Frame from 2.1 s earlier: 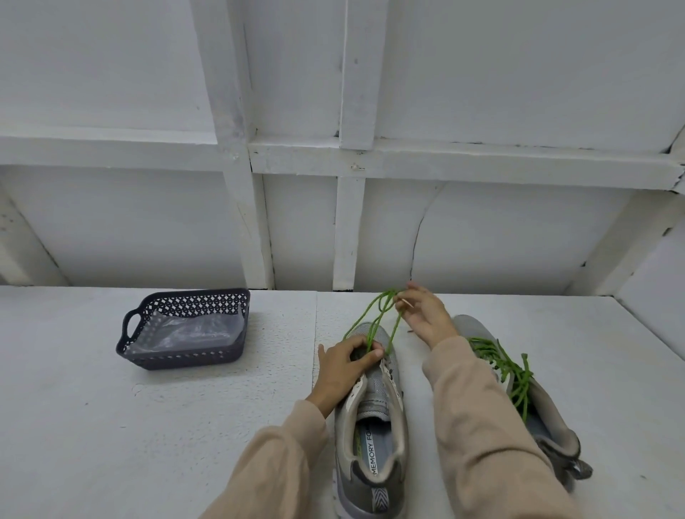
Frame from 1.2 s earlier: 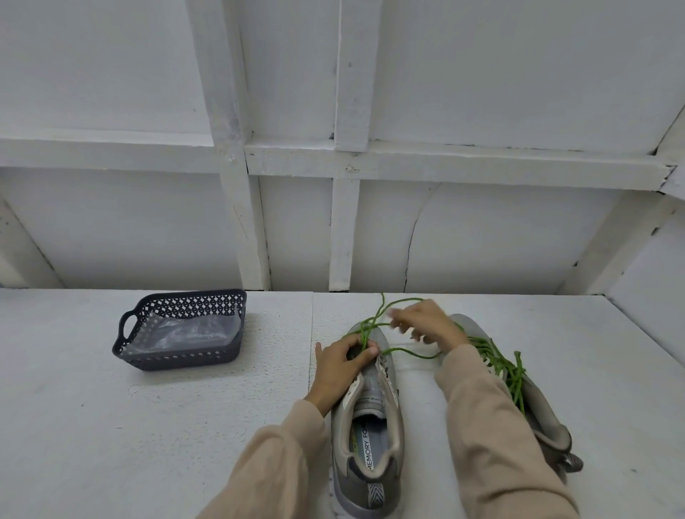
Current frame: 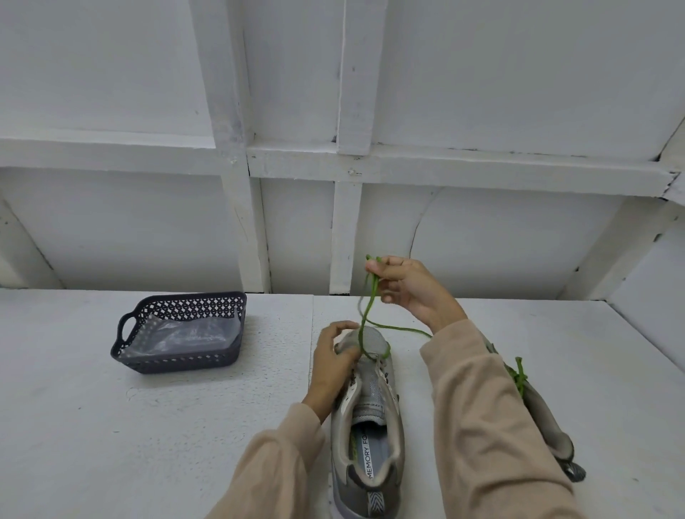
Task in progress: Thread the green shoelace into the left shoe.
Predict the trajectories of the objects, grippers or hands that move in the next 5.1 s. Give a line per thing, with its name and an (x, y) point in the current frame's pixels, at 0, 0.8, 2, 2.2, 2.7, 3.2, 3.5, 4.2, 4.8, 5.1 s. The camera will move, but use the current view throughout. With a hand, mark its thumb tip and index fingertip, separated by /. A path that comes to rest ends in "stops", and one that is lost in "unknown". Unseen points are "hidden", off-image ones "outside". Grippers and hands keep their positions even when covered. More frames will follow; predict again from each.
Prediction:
green shoelace: (369, 308) (376, 330) (377, 316) (372, 318) (372, 315) (368, 307) (372, 299) (373, 292) (350, 291) (361, 297)
left hand: (361, 347)/(359, 329) (354, 339)/(354, 312) (376, 331)/(386, 346) (385, 340)/(387, 348) (390, 361)/(387, 340) (387, 362)/(378, 334) (383, 349)/(367, 341) (375, 271)/(378, 267) (302, 289)/(306, 289) (294, 308)/(298, 305)
right hand: (365, 268)/(367, 271) (372, 315)/(379, 312) (366, 328)/(369, 333) (360, 328)/(367, 326) (364, 291)/(373, 293) (359, 278)/(370, 277) (362, 265)/(367, 265) (389, 234)/(391, 236) (508, 236)/(495, 230) (541, 260)/(533, 257)

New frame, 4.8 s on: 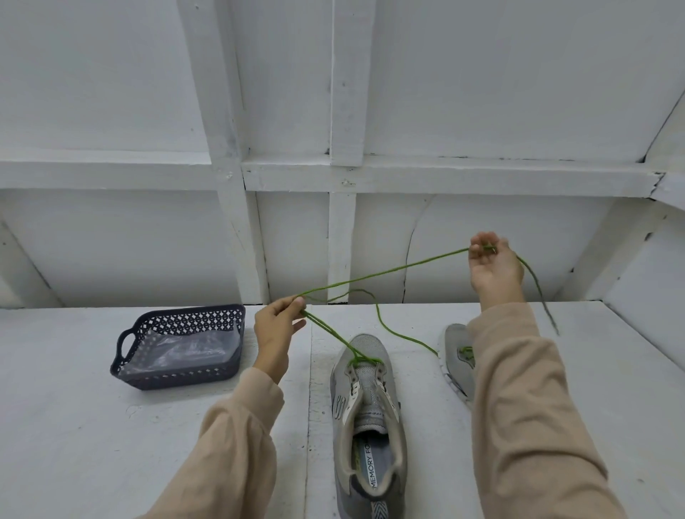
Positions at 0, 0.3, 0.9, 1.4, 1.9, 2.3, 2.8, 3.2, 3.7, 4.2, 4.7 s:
green shoelace: (348, 300) (359, 306) (367, 327) (374, 312) (376, 298) (367, 311) (364, 305) (388, 321) (362, 334) (371, 340) (368, 340)
left hand: (300, 300)/(304, 299) (292, 318)/(297, 315) (333, 300)/(339, 291) (369, 289)/(378, 273) (366, 286)/(371, 261) (355, 277)/(346, 255) (327, 271)/(323, 251) (247, 275)/(245, 263) (230, 275)/(204, 262) (317, 339)/(328, 321) (339, 367)/(345, 356)
right hand: (501, 240)/(487, 235) (534, 263)/(526, 260) (459, 266)/(452, 256) (413, 339)/(410, 341) (381, 250)/(383, 251) (352, 277)/(353, 267) (362, 286)/(365, 282) (405, 309)/(407, 310) (398, 311)/(417, 310) (409, 342)/(391, 333) (379, 360)/(382, 359)

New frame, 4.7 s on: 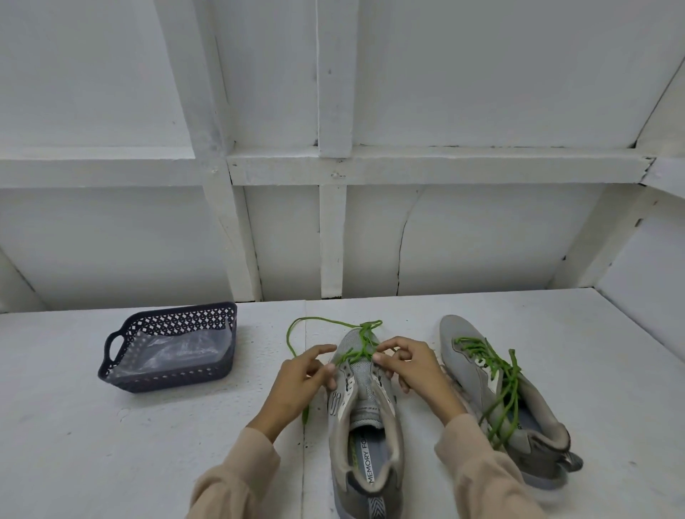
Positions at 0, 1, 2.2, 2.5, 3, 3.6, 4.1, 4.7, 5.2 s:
left hand: (333, 363)/(340, 351) (328, 357)/(335, 360) (341, 365)/(347, 361) (362, 365)/(359, 360) (360, 339)/(361, 347) (369, 359)/(367, 356) (363, 361)/(363, 361) (373, 365)/(364, 353) (373, 360)/(366, 353)
right hand: (374, 354)/(377, 353) (387, 366)/(386, 369) (350, 371)/(349, 367) (355, 366)/(356, 367) (362, 342)/(367, 333) (371, 363)/(372, 358) (369, 366)/(366, 366) (372, 359)/(374, 356) (360, 336)/(360, 332)

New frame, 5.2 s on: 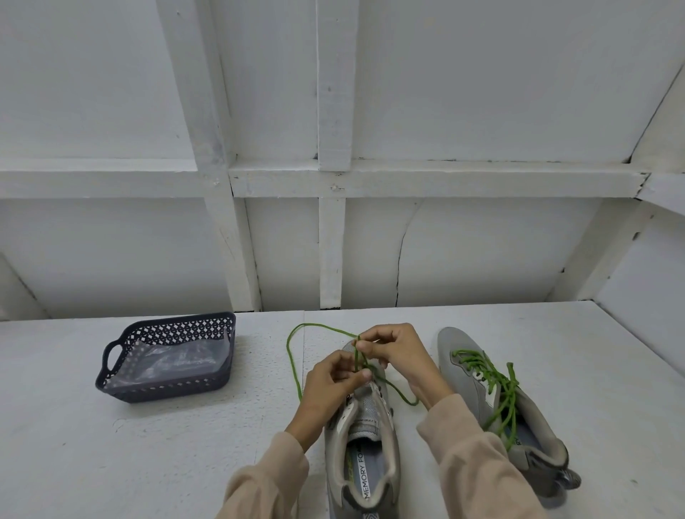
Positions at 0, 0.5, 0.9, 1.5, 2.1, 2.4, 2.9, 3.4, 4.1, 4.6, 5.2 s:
green shoelace: (359, 351) (359, 346) (355, 301) (361, 341) (363, 340) (359, 305) (363, 348) (355, 344) (364, 348) (365, 352) (358, 351)
left hand: (370, 373)/(363, 365) (381, 373)/(376, 368) (378, 373)/(369, 374) (364, 354)/(376, 374) (380, 374)/(376, 372) (381, 373)/(374, 365) (336, 350)/(332, 343) (310, 331)/(304, 315) (322, 355)/(333, 335) (346, 339)/(349, 337) (362, 311)/(353, 309)
right hand: (357, 348)/(357, 344) (353, 327)/(354, 329) (355, 194)/(352, 194) (367, 339)/(384, 366) (354, 325)/(363, 327) (349, 258)/(357, 263) (375, 306)/(376, 317) (381, 309)/(374, 318) (396, 269)/(388, 275) (400, 273)/(393, 279) (398, 279)/(391, 285)

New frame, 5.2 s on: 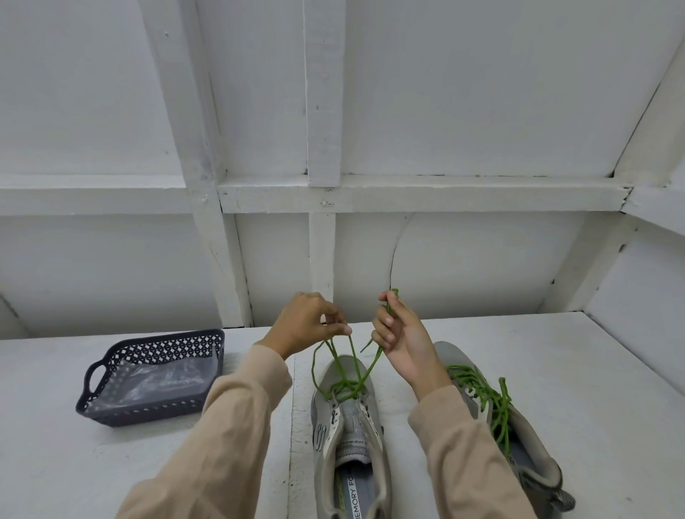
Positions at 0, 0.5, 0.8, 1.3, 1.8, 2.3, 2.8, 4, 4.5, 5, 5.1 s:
green shoelace: (349, 369) (351, 369) (351, 372) (365, 355) (350, 320) (358, 364) (351, 363) (350, 329) (333, 349) (338, 365) (340, 363)
left hand: (352, 328)/(343, 325) (343, 316)/(353, 314) (348, 330)/(366, 324) (356, 378)/(368, 358) (368, 402)/(362, 390) (355, 380)/(369, 386) (367, 398)/(360, 389) (363, 315)/(366, 313) (302, 312)/(311, 310) (283, 329)/(290, 326) (292, 321)/(296, 325)
right hand: (388, 295)/(381, 301) (386, 298)/(379, 302) (385, 294)/(378, 297) (376, 284)/(368, 290) (340, 237)/(336, 243) (358, 320)/(371, 348) (335, 338)/(337, 344) (333, 268)/(336, 256) (420, 290)/(428, 283) (452, 299)/(429, 297) (401, 295)/(380, 298)

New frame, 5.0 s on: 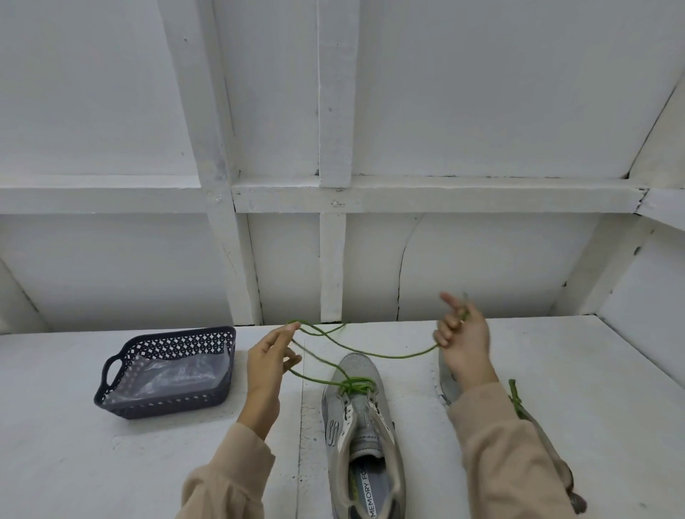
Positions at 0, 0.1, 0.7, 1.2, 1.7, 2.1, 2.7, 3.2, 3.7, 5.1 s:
green shoelace: (348, 364) (349, 362) (348, 354) (371, 363) (360, 370) (357, 371) (360, 377) stops
left hand: (294, 327)/(300, 324) (303, 319)/(306, 323) (287, 299)/(294, 284) (217, 302)/(221, 288) (146, 304)/(144, 290) (248, 300)/(254, 288) (321, 392)/(333, 390) (338, 400)/(338, 402) (343, 397)/(345, 398) (343, 401)/(345, 401)
right hand: (462, 300)/(438, 297) (411, 295)/(389, 298) (343, 317)/(339, 334) (415, 355)/(410, 363) (405, 368)/(400, 379) (394, 341)/(387, 353) (382, 365)/(372, 372) (382, 394)/(381, 390) (380, 392)/(380, 395) (373, 399)/(372, 404)

